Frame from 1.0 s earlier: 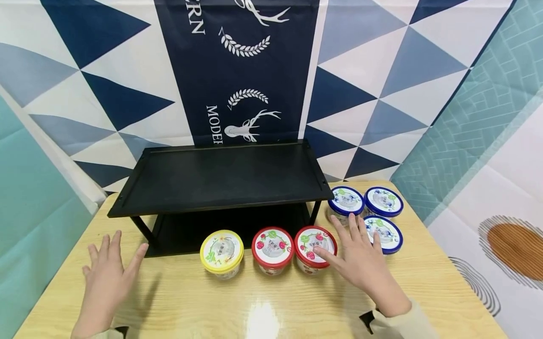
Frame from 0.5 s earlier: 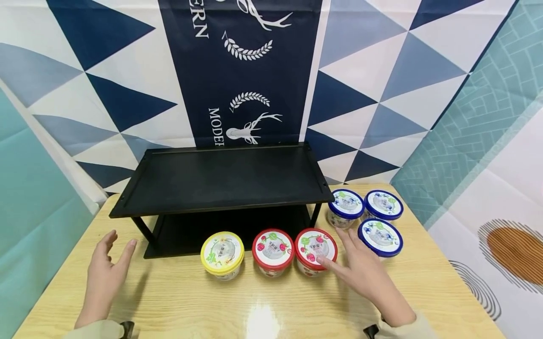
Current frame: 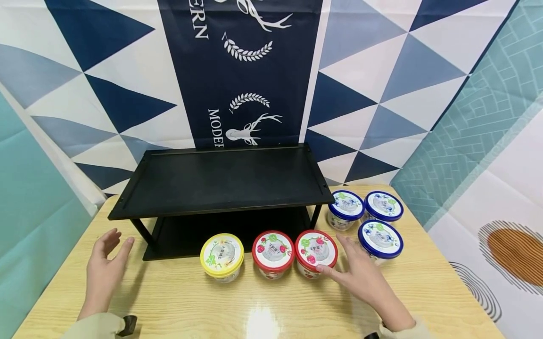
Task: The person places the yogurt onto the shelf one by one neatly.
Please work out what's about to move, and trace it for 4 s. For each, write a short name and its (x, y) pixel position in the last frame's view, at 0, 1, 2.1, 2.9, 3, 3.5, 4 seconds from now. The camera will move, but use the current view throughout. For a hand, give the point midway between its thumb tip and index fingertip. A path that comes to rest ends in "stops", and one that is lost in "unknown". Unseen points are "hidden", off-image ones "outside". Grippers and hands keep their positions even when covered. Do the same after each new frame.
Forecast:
left hand: (129, 232) (141, 227) (148, 221) (145, 219) stops
right hand: (337, 249) (333, 259) (327, 259) (325, 257) (326, 256) (325, 256) (321, 252)

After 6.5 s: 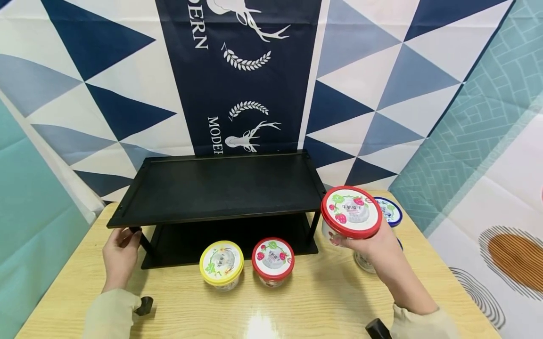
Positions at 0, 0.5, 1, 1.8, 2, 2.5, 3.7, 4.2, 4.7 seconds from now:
red-lidded strawberry yogurt cup: (350, 217) (351, 201) (340, 189) (312, 180) (308, 179) (298, 178) (282, 174) (276, 172) (270, 171)
right hand: (355, 215) (356, 198) (347, 186) (318, 180) (314, 179) (305, 177) (291, 173) (286, 172) (279, 172)

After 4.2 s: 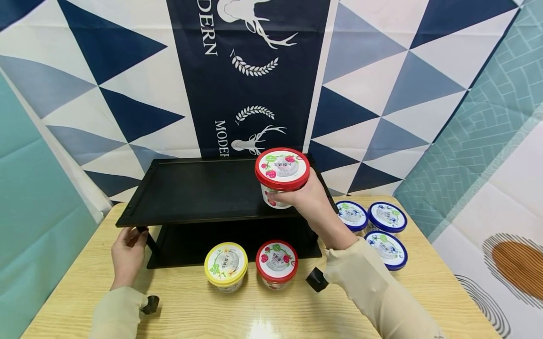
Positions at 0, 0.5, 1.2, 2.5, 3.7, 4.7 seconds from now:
red-lidded strawberry yogurt cup: (282, 176) (275, 175) (264, 175) (237, 175) (215, 174) (196, 176)
right hand: (292, 176) (285, 176) (274, 176) (246, 175) (224, 176) (207, 176)

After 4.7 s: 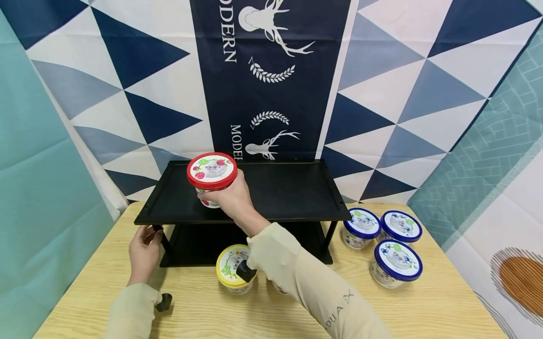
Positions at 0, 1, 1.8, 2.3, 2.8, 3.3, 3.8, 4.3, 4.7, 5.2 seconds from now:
red-lidded strawberry yogurt cup: (212, 178) (202, 182) stops
right hand: (223, 178) (213, 183) (211, 181) (211, 181) (217, 180) (238, 179) (269, 179) (304, 189) (324, 204) (336, 222)

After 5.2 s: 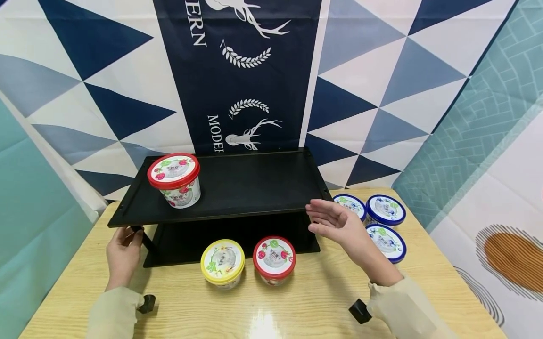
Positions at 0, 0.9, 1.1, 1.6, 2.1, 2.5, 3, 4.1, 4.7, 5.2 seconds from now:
red-lidded strawberry yogurt cup: (274, 261) (274, 261) (274, 261) (274, 261) (275, 261) (275, 261) (274, 261) (279, 254) (284, 249) (283, 244)
right hand: (319, 213) (312, 247) (308, 250) (296, 257) (291, 258) (288, 259) (285, 259) (291, 254) (296, 248) (295, 242)

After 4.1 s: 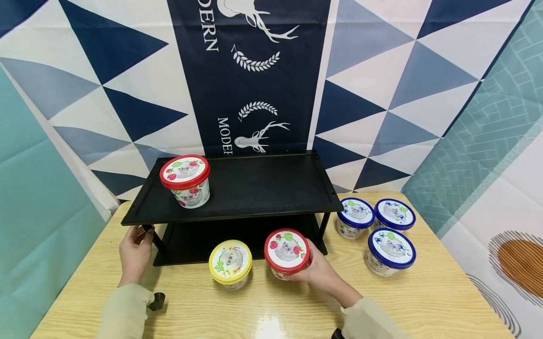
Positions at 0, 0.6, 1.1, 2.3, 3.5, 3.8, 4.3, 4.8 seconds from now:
red-lidded strawberry yogurt cup: (287, 254) (291, 249) (290, 243) (288, 226) (281, 196) (278, 190) (275, 183) (267, 179)
right hand: (298, 255) (303, 250) (302, 243) (302, 226) (294, 197) (290, 190) (288, 183) (279, 178)

